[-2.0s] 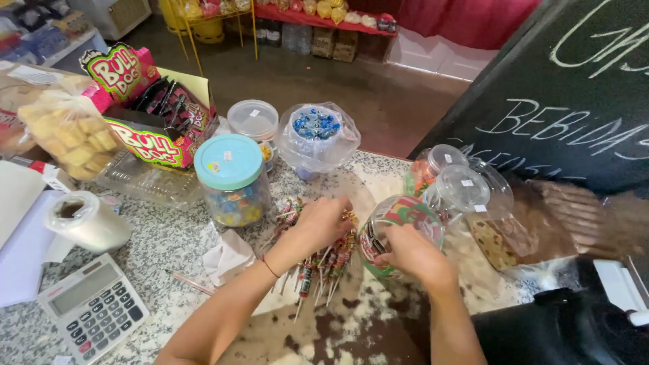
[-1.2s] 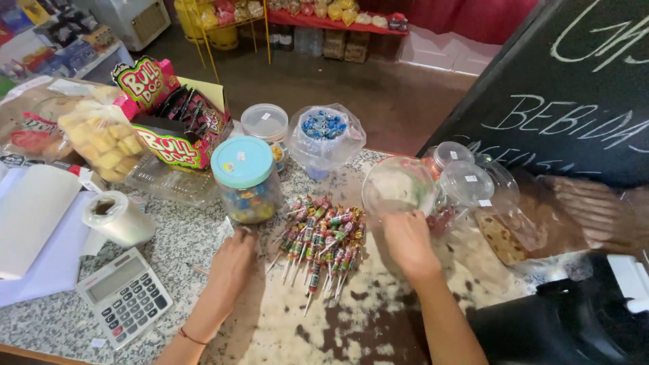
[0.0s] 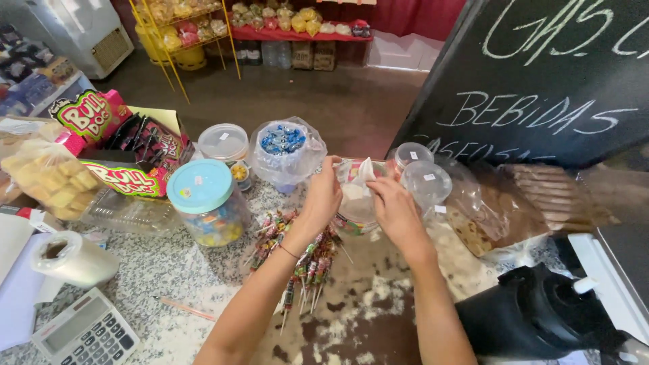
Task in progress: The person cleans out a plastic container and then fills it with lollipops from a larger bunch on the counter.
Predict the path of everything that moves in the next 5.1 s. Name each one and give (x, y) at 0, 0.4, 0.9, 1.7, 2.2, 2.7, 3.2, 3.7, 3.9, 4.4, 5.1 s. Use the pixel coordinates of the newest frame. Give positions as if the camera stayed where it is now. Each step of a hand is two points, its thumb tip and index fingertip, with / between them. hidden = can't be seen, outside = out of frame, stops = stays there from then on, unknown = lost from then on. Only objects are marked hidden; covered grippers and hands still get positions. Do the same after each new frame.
clear plastic tub with colorful Pico Dulce label: (360, 195) (344, 187) (347, 212) (355, 222) (337, 210) (321, 196) (304, 194) (295, 189) (319, 204) (322, 162) (313, 162)
left hand: (334, 188)/(340, 163) (356, 210)/(372, 193) (303, 175)/(343, 165) (320, 201)/(347, 166) (298, 192)/(324, 154) (280, 185)/(296, 140) (254, 190)/(280, 139) (245, 188)/(266, 134) (272, 213)/(296, 147) (292, 160)/(295, 151) (285, 166)/(279, 148)
right hand: (375, 194)/(363, 185) (327, 200)/(315, 191) (311, 205)/(301, 195) (378, 242)/(366, 233) (379, 253)/(352, 239) (431, 242)/(329, 203) (388, 288)/(312, 245) (319, 297)/(338, 301) (352, 226)/(337, 193) (301, 230)/(297, 229) (282, 275)/(285, 219)

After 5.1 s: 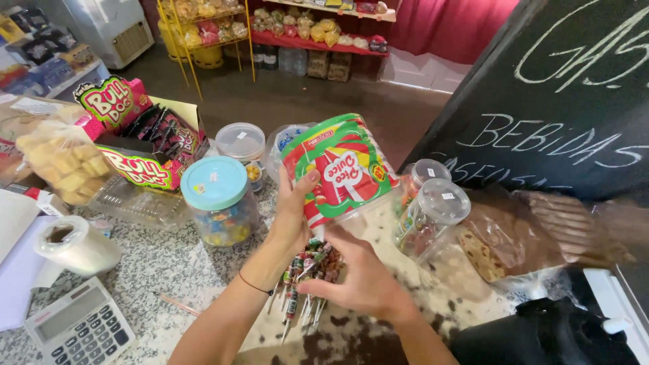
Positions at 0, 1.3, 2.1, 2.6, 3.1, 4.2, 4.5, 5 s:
clear plastic tub with colorful Pico Dulce label: (341, 170) (335, 162) (339, 173) (330, 169) (334, 171) (334, 166) (331, 165) (393, 211)
left hand: (315, 172)/(305, 153) (298, 158)/(295, 149) (319, 171)/(305, 159) (309, 167)/(282, 148) (306, 170)/(295, 146) (291, 145)/(320, 151) (285, 154)/(313, 150) (366, 195)/(354, 174)
right hand: (301, 284)/(306, 226) (343, 214)/(334, 206) (294, 311)/(304, 208) (294, 252)/(303, 230) (326, 259)/(342, 201) (343, 218)/(360, 193) (295, 269)/(302, 216) (348, 229)/(362, 240)

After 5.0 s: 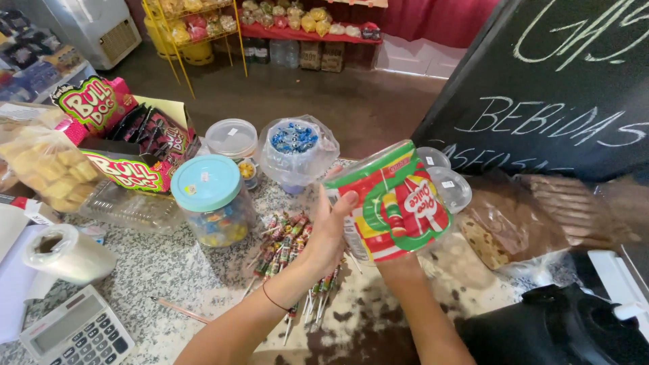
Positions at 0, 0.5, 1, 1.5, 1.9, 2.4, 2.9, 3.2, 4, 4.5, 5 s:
clear plastic tub with colorful Pico Dulce label: (389, 205) (380, 196) (379, 199) (369, 196) (392, 203) (389, 200) (393, 204) (404, 215) (381, 192) (382, 188) (343, 161)
left hand: (361, 190)/(348, 168) (338, 180)/(347, 171) (333, 183)/(352, 177) (350, 186)/(332, 166) (360, 190)/(350, 173) (358, 190)/(346, 174) (371, 199)/(350, 179) (379, 206)/(361, 182) (366, 192)/(336, 174) (358, 192)/(334, 169) (318, 167)/(303, 146)
right hand: (344, 224)/(359, 235) (345, 225)/(359, 234) (370, 241)/(379, 247) (369, 245)/(377, 250) (371, 248)/(377, 253) (374, 247)/(376, 252) (374, 255)/(375, 259) (377, 254)/(375, 258) (372, 250)/(368, 255) (348, 219)/(338, 228) (395, 225)/(375, 185)

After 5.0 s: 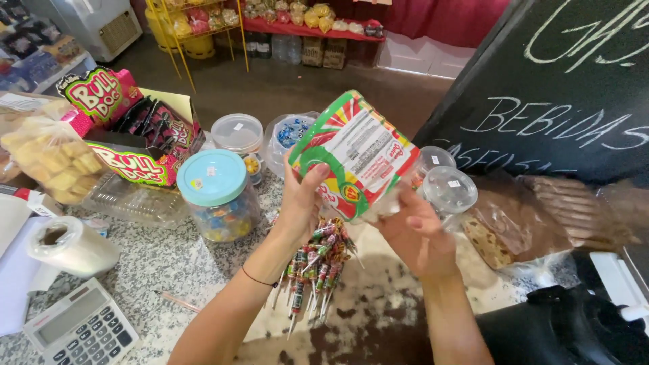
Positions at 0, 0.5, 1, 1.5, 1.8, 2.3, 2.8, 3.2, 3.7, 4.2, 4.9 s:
clear plastic tub with colorful Pico Dulce label: (354, 157) (353, 139) (356, 147) (347, 145) (350, 142) (351, 143) (354, 148) (351, 137) (382, 190) (394, 198) (363, 179)
crumpled white paper tissue: (385, 206) (376, 203) (367, 199) (344, 209) (332, 215) (350, 206) (343, 210) hidden hidden hidden hidden
left hand: (330, 162)/(313, 141) (336, 164)/(321, 148) (342, 167)/(333, 159) (343, 166)/(316, 147) (336, 163)/(321, 149) (332, 165)/(321, 152) (344, 174)/(328, 152) (322, 143)/(309, 134) (362, 182)/(347, 171) (389, 204)/(348, 172) (346, 172)/(320, 160)
right hand: (405, 222)/(386, 181) (352, 206)/(331, 195) (359, 237)/(370, 180) (337, 206)/(351, 201) (347, 222)/(328, 199) (368, 226)/(353, 190) (329, 221)/(325, 215) (344, 201)/(346, 200) (334, 232)/(329, 229) (348, 216)/(344, 209) (383, 204)/(387, 188)

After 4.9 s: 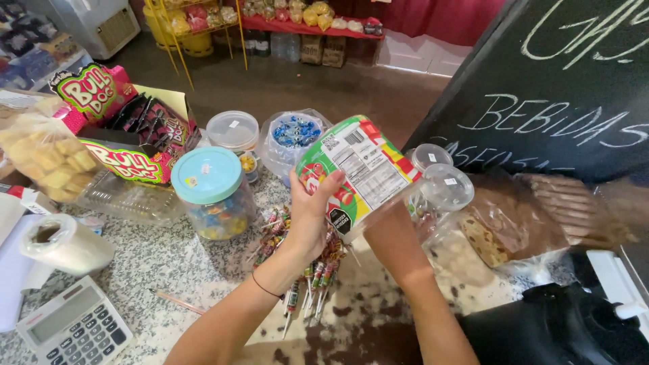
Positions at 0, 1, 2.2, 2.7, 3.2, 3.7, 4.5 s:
clear plastic tub with colorful Pico Dulce label: (359, 177) (370, 168) (373, 203) (354, 201) stops
crumpled white paper tissue: hidden (413, 193) (443, 261) (451, 254) (375, 220) (350, 214) (329, 230)
clear round plastic lid: hidden hidden hidden (482, 219) (377, 219) (378, 196) (379, 175)
left hand: (342, 170)/(317, 158) (352, 167)/(325, 157) (369, 197)/(351, 164) (366, 197)/(368, 173) (356, 192)/(366, 177) (349, 180)/(366, 171) (334, 172)/(357, 151)
right hand: (380, 202)/(384, 186) (377, 198)/(383, 198) (463, 254)/(431, 224) (471, 268)/(452, 222) (396, 239)/(384, 197) (371, 204)/(346, 183) (344, 222)/(324, 203)

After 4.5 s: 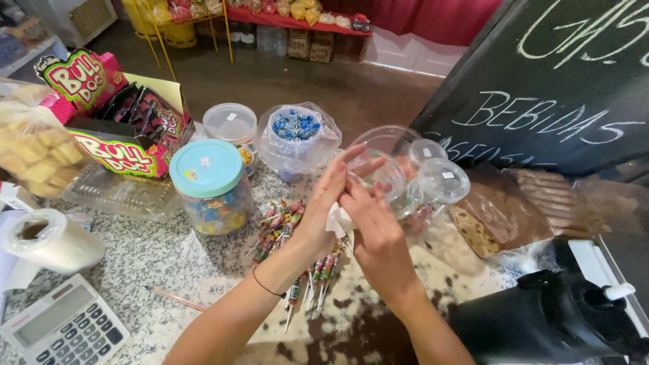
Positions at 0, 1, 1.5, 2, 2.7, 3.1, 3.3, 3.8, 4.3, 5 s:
crumpled white paper tissue: (338, 220) (395, 176) (339, 219) (439, 197) (369, 203) (366, 200) (386, 193) (345, 231) (430, 210) (414, 244)
clear round plastic lid: (387, 165) (379, 185) (369, 153) (360, 162) (386, 177) (361, 146) (376, 175) (355, 143) (380, 159) (382, 252)
left hand: (343, 162)/(364, 143) (359, 169)/(382, 157) (331, 159)/(344, 133) (357, 168)/(318, 134) (362, 175)/(374, 153) (330, 154)/(338, 126) (356, 172)/(370, 147) (315, 145)/(327, 119) (365, 188)/(384, 161) (351, 212)/(359, 203)
right hand: (352, 213)/(333, 194) (409, 203)/(396, 162) (373, 239)/(341, 201) (395, 196)/(420, 182) (369, 204)/(373, 153) (358, 201)/(358, 163) (379, 192)/(386, 148) (347, 215)/(324, 199) (426, 178)/(416, 166) (415, 244)/(410, 235)

